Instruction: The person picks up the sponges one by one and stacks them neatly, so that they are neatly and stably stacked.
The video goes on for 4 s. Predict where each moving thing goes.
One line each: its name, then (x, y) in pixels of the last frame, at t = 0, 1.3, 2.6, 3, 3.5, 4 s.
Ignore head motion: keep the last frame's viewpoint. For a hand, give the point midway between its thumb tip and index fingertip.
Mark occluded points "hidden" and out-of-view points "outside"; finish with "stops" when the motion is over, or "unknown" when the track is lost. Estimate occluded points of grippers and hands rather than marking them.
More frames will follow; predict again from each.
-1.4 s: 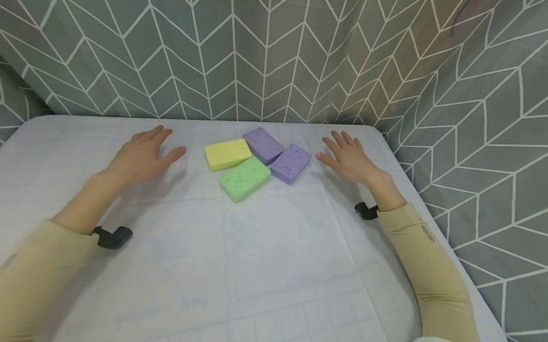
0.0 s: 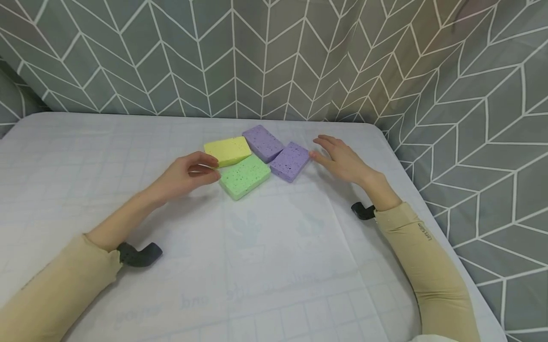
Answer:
left hand: (214, 170) (229, 182) stops
right hand: (311, 146) (303, 147) (290, 162) (284, 170) (278, 176) (272, 172)

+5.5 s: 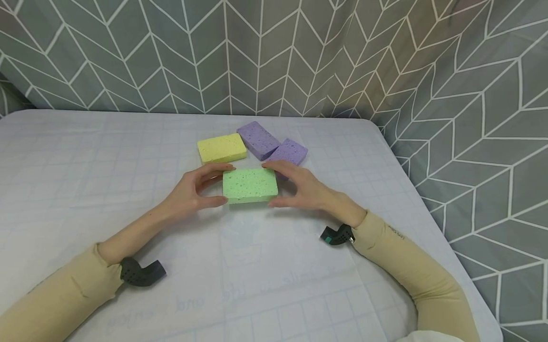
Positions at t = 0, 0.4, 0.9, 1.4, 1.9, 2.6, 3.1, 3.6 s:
green sponge: (250, 185) (250, 185) (249, 185) (249, 189) (248, 193) stops
left hand: (226, 184) (226, 184) (225, 185) (225, 190) (224, 194) stops

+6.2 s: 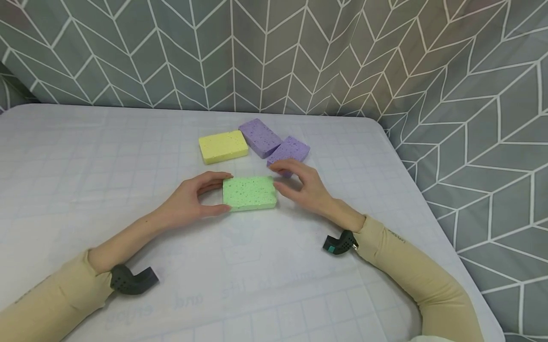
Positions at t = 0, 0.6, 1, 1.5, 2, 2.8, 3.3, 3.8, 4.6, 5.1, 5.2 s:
purple sponge: (289, 153) (289, 153) (289, 153) (289, 153) (289, 153) (289, 156) (290, 158) (289, 161) (291, 163) stops
right hand: (272, 177) (277, 168) (286, 161) (301, 146) (302, 139) (299, 147) (299, 148) (298, 151) (300, 154) stops

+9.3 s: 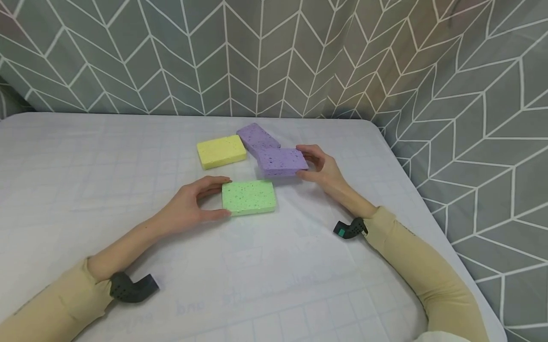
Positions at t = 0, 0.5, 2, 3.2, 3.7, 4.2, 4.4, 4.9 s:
green sponge: (249, 198) hidden (249, 199) hidden (248, 210) stops
purple sponge: (283, 162) (280, 163) (264, 175) (255, 186) (251, 189) stops
right hand: (296, 160) (295, 161) (280, 175) (270, 185) (266, 188) stops

